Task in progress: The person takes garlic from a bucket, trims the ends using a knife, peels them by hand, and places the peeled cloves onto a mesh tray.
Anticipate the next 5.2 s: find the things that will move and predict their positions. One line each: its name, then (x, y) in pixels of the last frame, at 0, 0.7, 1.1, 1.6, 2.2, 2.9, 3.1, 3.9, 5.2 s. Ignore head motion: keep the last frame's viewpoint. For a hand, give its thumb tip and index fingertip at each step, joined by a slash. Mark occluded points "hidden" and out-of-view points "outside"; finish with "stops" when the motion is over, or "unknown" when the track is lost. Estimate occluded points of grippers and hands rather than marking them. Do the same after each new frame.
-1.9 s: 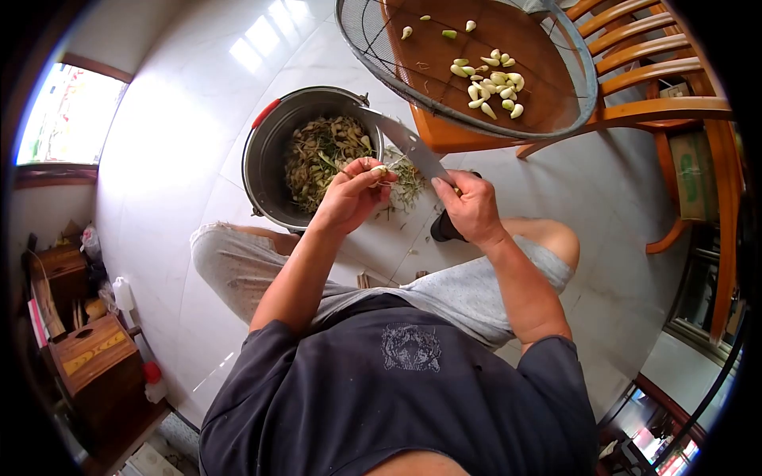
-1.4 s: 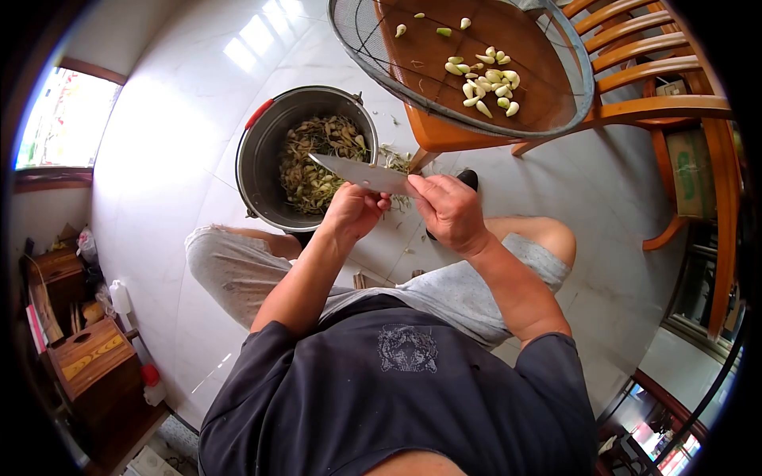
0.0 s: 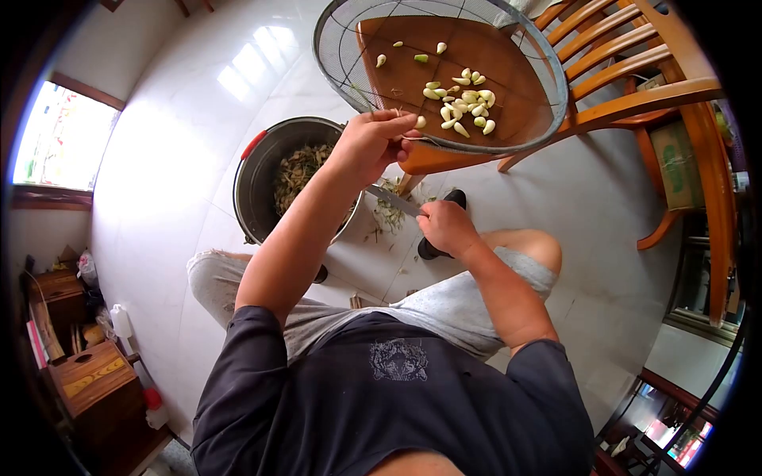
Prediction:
kitchen knife: (399, 202) (384, 183) (343, 188) (352, 202) (396, 191) (378, 176) (358, 188) hidden (394, 198)
garlic clove: (420, 121) (473, 124) stops
garlic clove: hidden (326, 178) (354, 199) (356, 199) (358, 199) (362, 191) hidden hidden (458, 66)
left hand: (412, 120)/(413, 122) (331, 183)/(336, 183) (359, 204)/(359, 203) (357, 205)/(359, 204) (360, 202)/(359, 193) (353, 190)/(354, 191) (359, 195)/(360, 194) (368, 206)/(374, 197) (303, 117)/(311, 121)
right hand: (422, 217)/(425, 220) (411, 209)/(412, 209) (392, 215)/(387, 202) (398, 219)/(391, 203) (424, 213)/(424, 210) (408, 207)/(407, 199) (404, 214)/(400, 201) unknown

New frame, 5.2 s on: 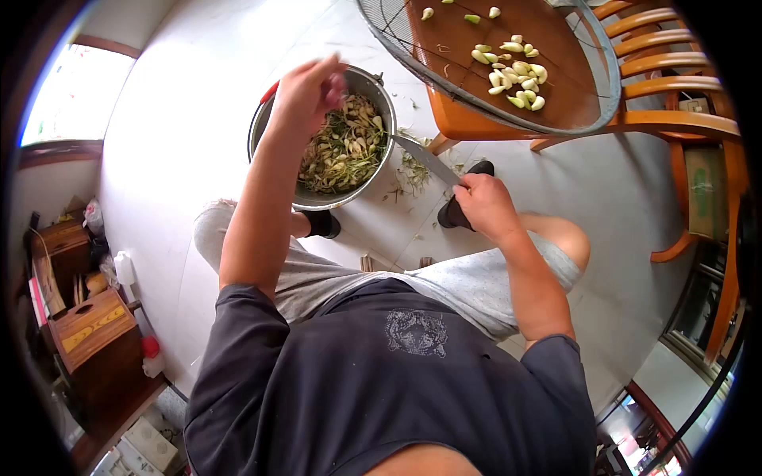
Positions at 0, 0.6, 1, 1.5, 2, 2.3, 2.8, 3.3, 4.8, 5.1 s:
kitchen knife: (429, 161) (418, 158) (421, 159) (414, 154) (401, 148) (397, 137) (378, 137) (374, 152) (395, 162) (395, 166)
left hand: (338, 60)/(346, 65) (358, 151)/(352, 149) (353, 155)/(352, 154) (342, 152)/(337, 157) (322, 143)/(320, 145) (320, 147)/(317, 136) (335, 144)/(345, 143) (376, 159)/(376, 168) (402, 165)/(401, 164) (404, 164)/(403, 164)
right hand: (460, 187)/(463, 191) (446, 180)/(451, 186) (449, 181)/(454, 187) (446, 180)/(450, 182) (434, 175)/(439, 178) (426, 166)/(430, 166) (415, 168)/(414, 159) (419, 173)/(415, 161) (442, 186)/(437, 169) (439, 185)/(438, 169)

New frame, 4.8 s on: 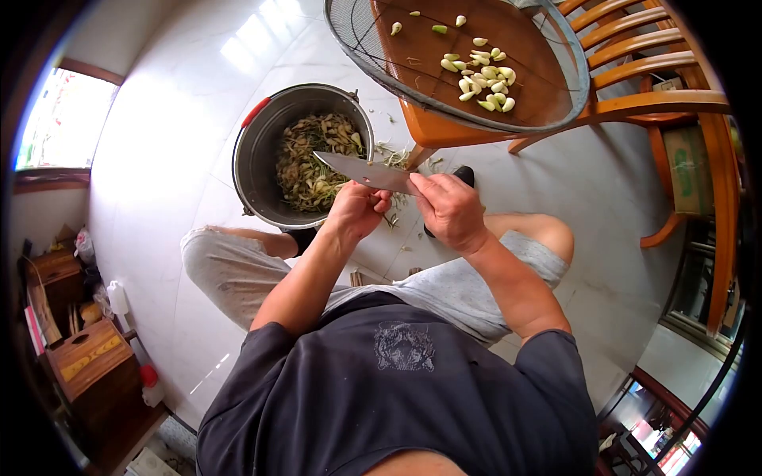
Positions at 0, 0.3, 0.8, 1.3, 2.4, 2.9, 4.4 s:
kitchen knife: (371, 174) (372, 178) (385, 165) (416, 173) (388, 147) (371, 177) (405, 154)
garlic clove: hidden hidden (380, 175) (403, 120) (436, 35) stops
left hand: (381, 178)/(380, 177) (382, 177)/(380, 176) (376, 174)/(377, 171) (401, 119)/(398, 120) (360, 169)/(364, 161) (379, 182)/(372, 168) (367, 164)/(368, 154)
right hand: (419, 193)/(413, 177) (415, 192)/(413, 177) (427, 189)/(424, 179) (436, 190)/(440, 191) (421, 183)/(418, 174) (420, 193)/(413, 180) (434, 183)/(435, 179)

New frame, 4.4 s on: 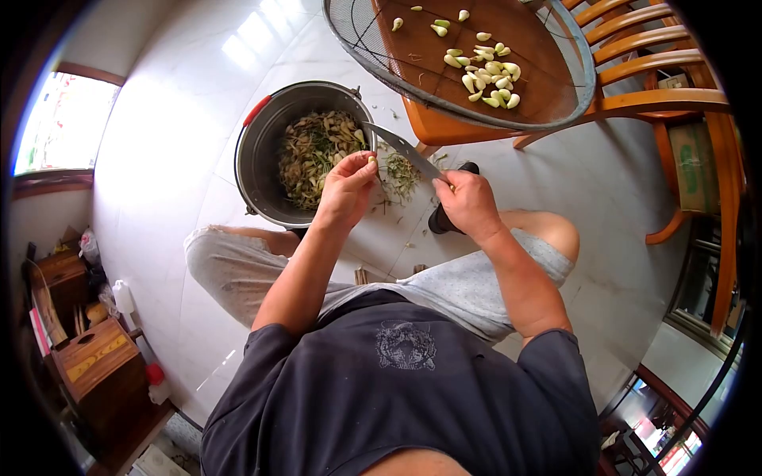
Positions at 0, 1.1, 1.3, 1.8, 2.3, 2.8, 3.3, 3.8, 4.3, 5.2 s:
kitchen knife: (408, 152) (379, 169) (410, 170) (404, 177) (405, 170) (400, 166) (403, 167) (385, 162) (363, 123) (371, 126)
small garlic clove: (371, 159) (379, 167) (380, 168) (399, 106) (419, 46) stops
garlic bulb with stem: hidden hidden hidden hidden hidden hidden hidden (330, 157) (342, 165) (353, 193)
left hand: (370, 163)/(370, 153) (378, 172)/(371, 172) (375, 172)/(369, 166) (439, 66)/(427, 42) (340, 161)/(336, 165) (342, 159)/(332, 157) (344, 162)/(338, 153) (330, 168)/(334, 158) (349, 173)/(350, 170) (377, 187)/(381, 198)
right hand: (437, 182)/(439, 177) (427, 194)/(422, 180) (444, 194)/(446, 198) (435, 197)/(440, 202) (434, 194)/(442, 199) (428, 189)/(433, 192) (430, 187)/(437, 191) (416, 184)/(422, 188) (378, 177)/(387, 154) (376, 175)/(380, 169)

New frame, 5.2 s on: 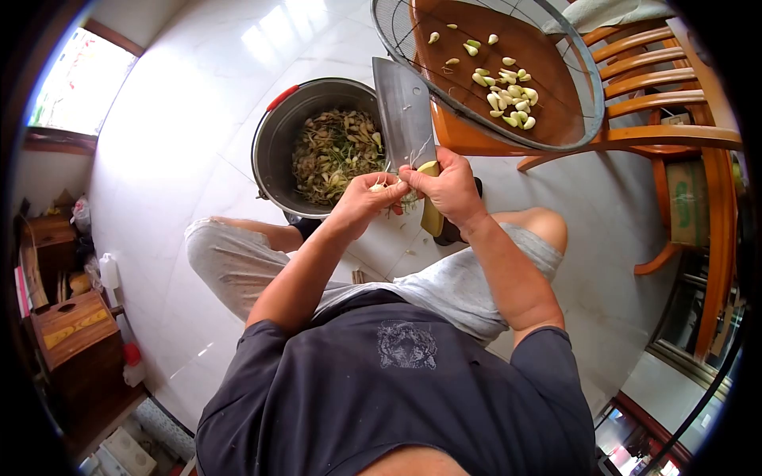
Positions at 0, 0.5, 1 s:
kitchen knife: (407, 125) (400, 176) (384, 190)
garlic bulb with stem: (380, 186) (365, 182) (401, 170)
left hand: (404, 183)/(404, 194) (387, 178)/(394, 171) (390, 187)/(396, 172)
right hand: (406, 171)/(409, 166) (442, 185)/(433, 168) (438, 189)/(429, 180)

